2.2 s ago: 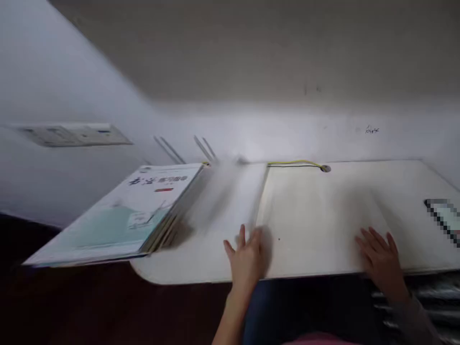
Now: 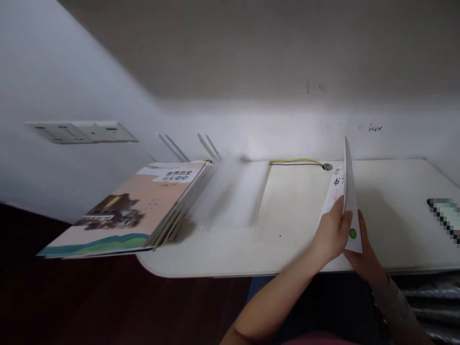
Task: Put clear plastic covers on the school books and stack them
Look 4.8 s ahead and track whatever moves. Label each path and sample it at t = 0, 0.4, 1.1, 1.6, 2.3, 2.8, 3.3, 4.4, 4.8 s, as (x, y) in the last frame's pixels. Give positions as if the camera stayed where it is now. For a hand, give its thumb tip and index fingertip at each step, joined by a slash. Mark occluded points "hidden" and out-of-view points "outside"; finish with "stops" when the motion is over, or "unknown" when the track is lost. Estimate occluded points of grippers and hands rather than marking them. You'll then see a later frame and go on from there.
white and teal calligraphy book: (344, 196) (349, 200) (291, 215) (295, 212) (296, 213) (297, 213) (296, 215) (298, 213) (298, 211)
left hand: (349, 212)/(353, 199) (298, 233)/(291, 215) (273, 233)/(272, 215) (275, 225)/(271, 209) (257, 225)/(262, 210) (264, 221)/(263, 211) (252, 216)/(258, 210) (269, 214)/(274, 207) (256, 216)/(264, 208)
right hand: (342, 243)/(361, 213) (356, 231)/(355, 219) (286, 248)/(280, 229) (294, 236)/(291, 219) (296, 235)/(294, 216) (295, 235)/(293, 217) (296, 235)/(295, 218) (296, 236)/(294, 219) (298, 236)/(295, 222)

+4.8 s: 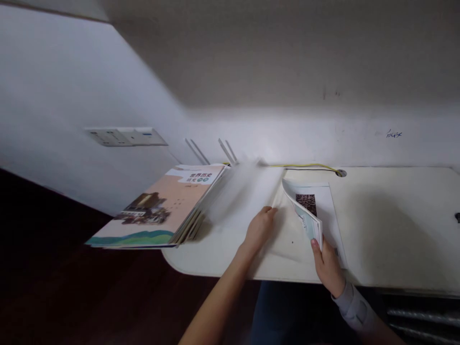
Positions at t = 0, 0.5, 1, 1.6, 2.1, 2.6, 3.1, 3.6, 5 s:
white and teal calligraphy book: (313, 217) (307, 219) (300, 221) (301, 221) (317, 216) (316, 221) (319, 220) hidden (326, 219)
left hand: (270, 219)/(277, 211) (268, 227)/(269, 209) (268, 238)/(273, 226) (262, 236)/(265, 226) (370, 258)/(365, 227) (371, 270)/(367, 243) (377, 275)/(372, 246) unknown
right hand: (312, 242)/(309, 227) (295, 252)/(285, 234) (284, 269)/(283, 249) (289, 256)/(291, 263) (356, 250)/(352, 250) (379, 272)/(378, 249) (384, 268)/(384, 245) (379, 271)/(381, 246) (392, 245)/(394, 227)

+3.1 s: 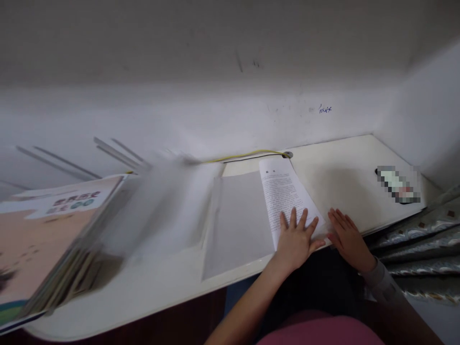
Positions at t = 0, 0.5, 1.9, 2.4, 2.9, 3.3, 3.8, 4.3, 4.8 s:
white and teal calligraphy book: (266, 211) hidden (274, 207) (277, 207) (281, 207) (281, 208) (282, 208) (281, 209) (288, 208)
right hand: (328, 234)/(327, 214) (325, 238)/(325, 216) (335, 211)/(335, 196) (333, 213)/(334, 196) (313, 226)/(309, 205) (294, 233)/(295, 209) (294, 233)/(297, 209) (296, 229)/(298, 208) (300, 227)/(304, 206)

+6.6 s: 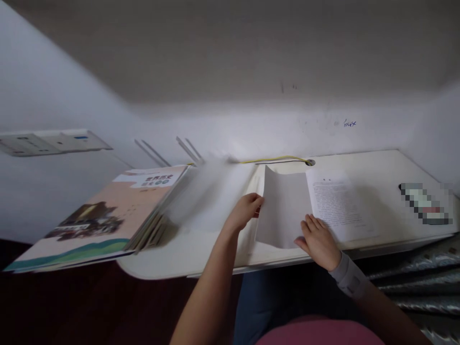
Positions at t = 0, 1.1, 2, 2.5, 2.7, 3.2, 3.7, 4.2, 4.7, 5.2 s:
white and teal calligraphy book: (310, 207) (311, 208) (320, 200) (335, 204) (341, 206) (342, 207) (340, 206) (337, 202) (333, 200) (330, 206)
clear plastic book cover: (305, 215) (303, 214) (299, 206) (295, 213) (305, 212) stops
left hand: (267, 199)/(266, 205) (260, 212)/(259, 222) (283, 193)/(280, 202) (251, 221)/(242, 209) (274, 218)/(266, 199) (323, 237)/(318, 217) (322, 236)/(318, 217) (327, 216)/(331, 226) (341, 211)/(336, 223) (290, 229)/(286, 217)
right hand: (296, 241)/(300, 223) (288, 251)/(289, 232) (328, 219)/(324, 211) unknown

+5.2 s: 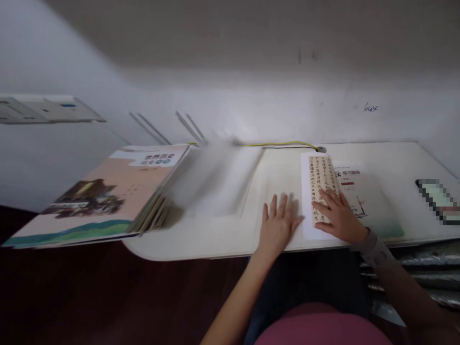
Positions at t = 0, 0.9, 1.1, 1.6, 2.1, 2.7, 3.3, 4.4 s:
white and teal calligraphy book: (344, 197) (334, 202) (332, 202) (333, 204) (333, 205) (332, 202) (329, 203) (325, 202)
left hand: (301, 218)/(296, 205) (292, 223)/(286, 205) (293, 223)/(287, 206) (295, 225)/(287, 204) (296, 227)/(295, 211) (292, 225)/(290, 211) (284, 226)/(279, 204) (278, 227)/(275, 208)
right hand: (319, 223)/(314, 203) (294, 249)/(289, 220) (296, 218)/(291, 198) (295, 203)/(295, 183) (295, 177)/(289, 170) (300, 182)/(297, 172) (314, 205)/(313, 189) (308, 199)/(308, 182)

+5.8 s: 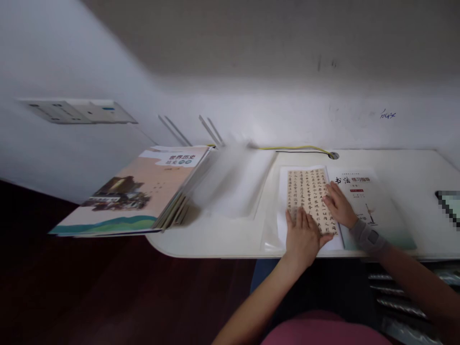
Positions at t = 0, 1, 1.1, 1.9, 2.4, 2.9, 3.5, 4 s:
clear plastic book cover: (332, 211) (332, 211) (332, 211) (332, 215) (327, 201) (341, 208) (337, 209) (333, 208)
left hand: (333, 233)/(312, 213) (346, 245)/(321, 219) (344, 244)/(321, 218) (270, 216)/(270, 198) (296, 218)/(280, 188) (340, 205)/(336, 183) (336, 205)/(327, 187) (303, 190)/(294, 178)
right hand: (324, 198)/(325, 184) (320, 202)/(322, 189) (320, 202)/(323, 188) (301, 256)/(307, 221) (335, 241)/(324, 234) (378, 191)/(369, 190) (358, 174)/(356, 165) (369, 194)/(371, 193)

